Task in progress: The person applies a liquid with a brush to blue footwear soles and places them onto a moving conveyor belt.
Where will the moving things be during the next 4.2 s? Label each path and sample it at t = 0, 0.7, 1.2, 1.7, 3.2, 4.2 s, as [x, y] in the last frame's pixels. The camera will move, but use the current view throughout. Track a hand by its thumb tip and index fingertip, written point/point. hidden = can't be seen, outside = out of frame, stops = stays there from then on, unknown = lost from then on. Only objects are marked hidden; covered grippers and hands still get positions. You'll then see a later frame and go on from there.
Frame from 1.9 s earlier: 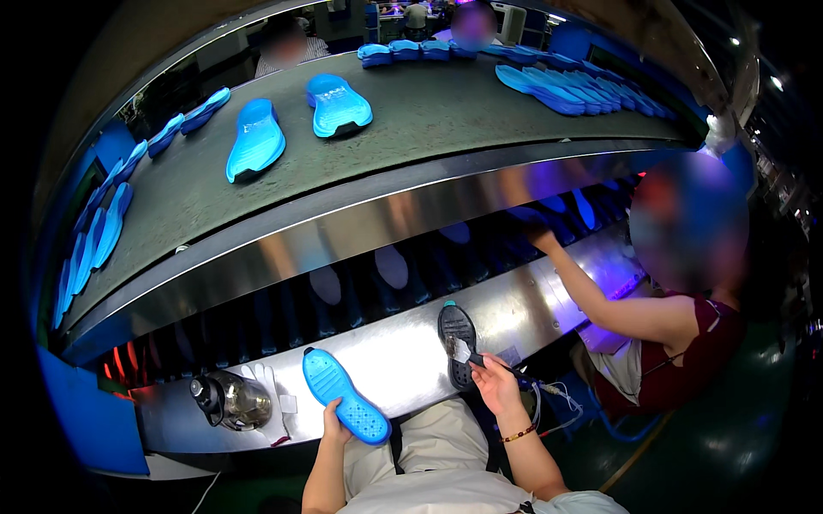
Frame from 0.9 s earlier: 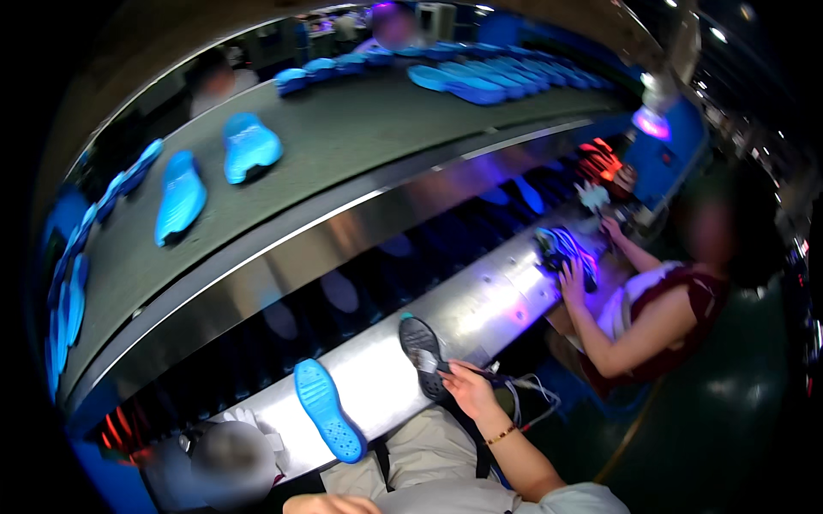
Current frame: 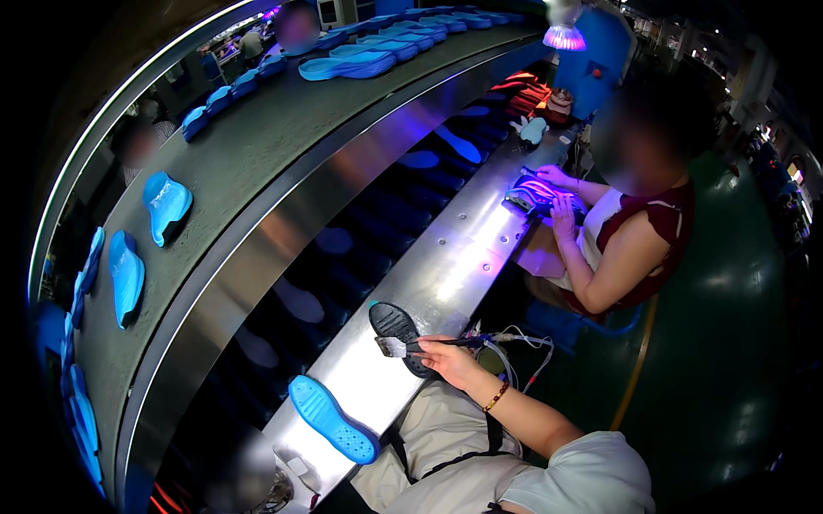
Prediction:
black-handled glue brush: [418, 347] [422, 343] [429, 340] [431, 329] [354, 377] [392, 392]
blue shoe sole: [333, 419] [333, 419] [333, 419] [338, 412] [362, 372] [324, 382]
left hand: outside outside outside [360, 437]/[337, 440] [312, 385]/[342, 348] [272, 418]/[311, 357]
right hand: [424, 345]/[418, 340] [428, 342]/[423, 338] [434, 338]/[428, 334] [440, 326]/[433, 321] [344, 382]/[337, 370] [388, 413]/[370, 406]

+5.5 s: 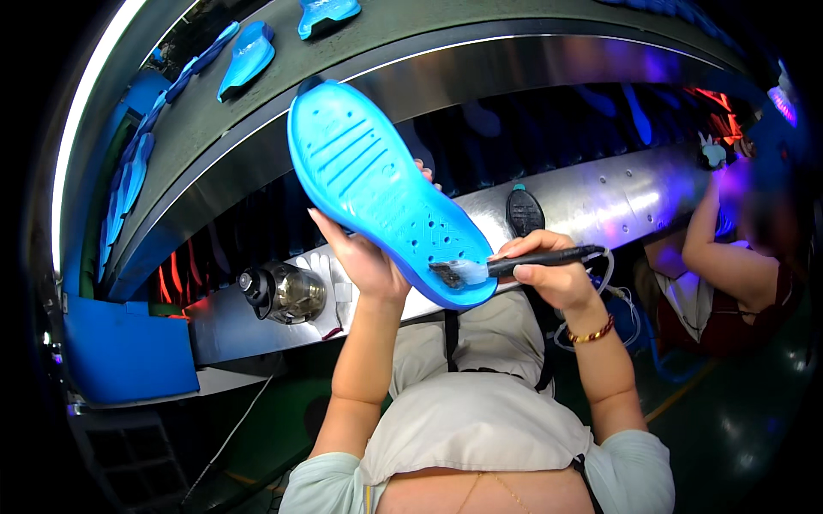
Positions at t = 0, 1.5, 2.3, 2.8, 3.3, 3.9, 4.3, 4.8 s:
black-handled glue brush: [514, 265] [572, 262] [534, 322] [544, 249] [553, 280] [546, 259] [564, 244] [586, 280]
blue shoe sole: [386, 193] [472, 237] [433, 236] [423, 216] [406, 196] [469, 144] [475, 130] [537, 228]
left hand: [304, 213]/[390, 155] [396, 224]/[429, 231] [367, 204]/[440, 183] [337, 199]/[424, 157] [323, 181]/[413, 133] [424, 187]/[457, 157] [414, 161]/[458, 138] [505, 197]/[519, 207]
right hand: [516, 273]/[507, 255] [560, 277]/[547, 263] [508, 313]/[503, 302] [525, 282]/[517, 266] [548, 293]/[539, 276] [541, 273]/[533, 255] [551, 268]/[543, 249] [576, 287]/[565, 276]

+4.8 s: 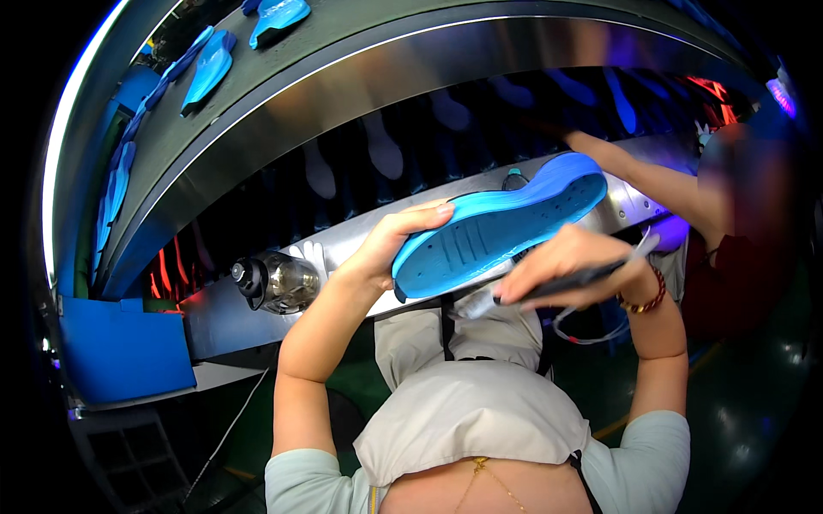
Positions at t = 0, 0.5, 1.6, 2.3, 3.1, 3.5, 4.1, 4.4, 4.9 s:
black-handled glue brush: [540, 289] [565, 248] [571, 231] [560, 246] [551, 246] [542, 232] [541, 212] [520, 188] [524, 157]
blue shoe sole: [499, 227] [473, 233] outside stops
blue shoe sole: hidden hidden outside outside outside [494, 27] [473, 220] [482, 217] [499, 217]
left hand: [453, 200]/[476, 207] [435, 217]/[452, 217] outside outside outside [421, 89]/[424, 72] [425, 219]/[484, 216] [417, 202]/[492, 195] [438, 196]/[499, 187]
right hand: [529, 296]/[515, 285] [553, 264]/[536, 252] [585, 229]/[573, 224] [567, 242]/[556, 238] [575, 253]/[568, 247] [571, 236]/[561, 232] [566, 225]/[554, 211] [528, 193]/[519, 178] [508, 158]/[504, 151]

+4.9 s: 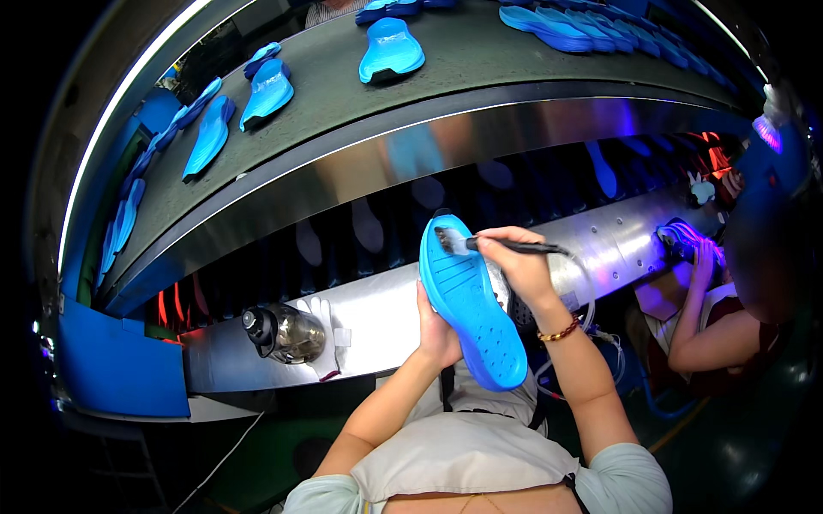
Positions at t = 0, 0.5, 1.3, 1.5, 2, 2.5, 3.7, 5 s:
black-handled glue brush: [495, 244] [510, 298] [522, 320] [526, 306] [548, 320] [529, 299] [572, 300] [522, 354]
blue shoe sole: [471, 302] [456, 297] [427, 263] [416, 254] [410, 244] [434, 211] [500, 296] [431, 286]
left hand: [414, 282]/[474, 270] [402, 275]/[472, 272] [359, 274]/[438, 233] [340, 273]/[419, 218] [327, 262]/[412, 206] [391, 264]/[441, 226] [431, 277]/[459, 285] [354, 274]/[420, 230]
right hand: [479, 246]/[475, 238] [503, 306]/[497, 294] [508, 338]/[499, 322] [511, 332]/[502, 315] [531, 335]/[523, 317] [538, 304]/[525, 290] [558, 322]/[548, 307] [504, 363]/[496, 350]

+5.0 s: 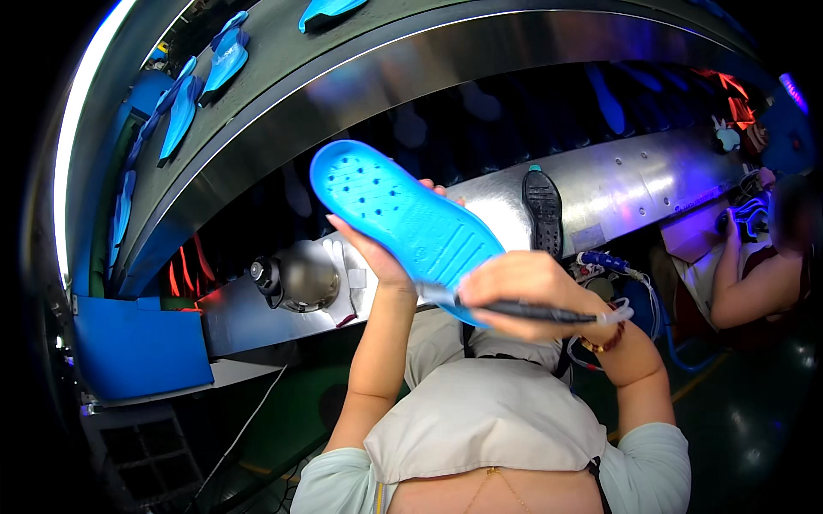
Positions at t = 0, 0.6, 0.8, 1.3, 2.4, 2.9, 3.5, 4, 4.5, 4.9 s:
black-handled glue brush: [508, 307] [530, 245] [520, 273] [533, 270] [586, 250] [562, 219] [588, 234] [591, 237] [568, 230] [593, 235]
blue shoe sole: [409, 229] [383, 161] [431, 145] [443, 138] [491, 239] [488, 216] outside stops
left hand: [328, 222]/[395, 168] [318, 203]/[397, 142] [373, 200]/[422, 158] [383, 185]/[419, 150] [458, 224]/[473, 232] [453, 210]/[482, 211] outside outside outside outside
right hand: [489, 316]/[477, 302] [541, 251]/[524, 233] [520, 278]/[509, 257] [527, 275]/[518, 259] [571, 270]/[554, 256] [547, 217]/[541, 209] [597, 236]/[590, 227] [594, 236]/[585, 228] [575, 229]/[567, 222] [587, 229]/[581, 220]

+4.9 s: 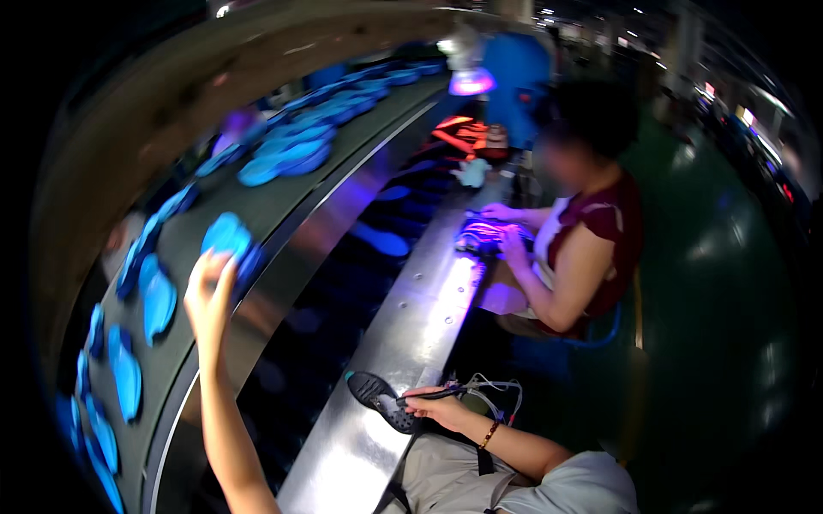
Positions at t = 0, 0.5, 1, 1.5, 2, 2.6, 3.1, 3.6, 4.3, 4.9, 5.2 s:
black-handled glue brush: [418, 398] [410, 391] [396, 394] [366, 433] [364, 437] [354, 414] [326, 438] [328, 434] [355, 448] [376, 453] [363, 463]
blue shoe sole: [231, 251] [291, 436] [320, 481] [346, 462] [357, 456] [346, 446] [338, 440] [334, 453] [280, 462] [260, 466] [265, 428]
left hand: [220, 270]/[215, 265] [271, 454]/[290, 425] [278, 480]/[301, 453] [298, 469]/[320, 444] [313, 462]/[338, 443] [300, 462]/[345, 426] [298, 458]/[321, 421] [285, 469]/[322, 427] [254, 501]/[267, 437] [234, 507]/[243, 441] [279, 485]/[284, 445]
right hand: [409, 401]/[401, 396] [397, 395]/[390, 391] [386, 399]/[379, 393] [359, 443]/[346, 436] [363, 448]/[349, 441] [352, 417]/[341, 414] [315, 444]/[308, 434] [330, 448]/[319, 443] [369, 472]/[350, 469] [385, 464]/[367, 462] [366, 469]/[350, 464]

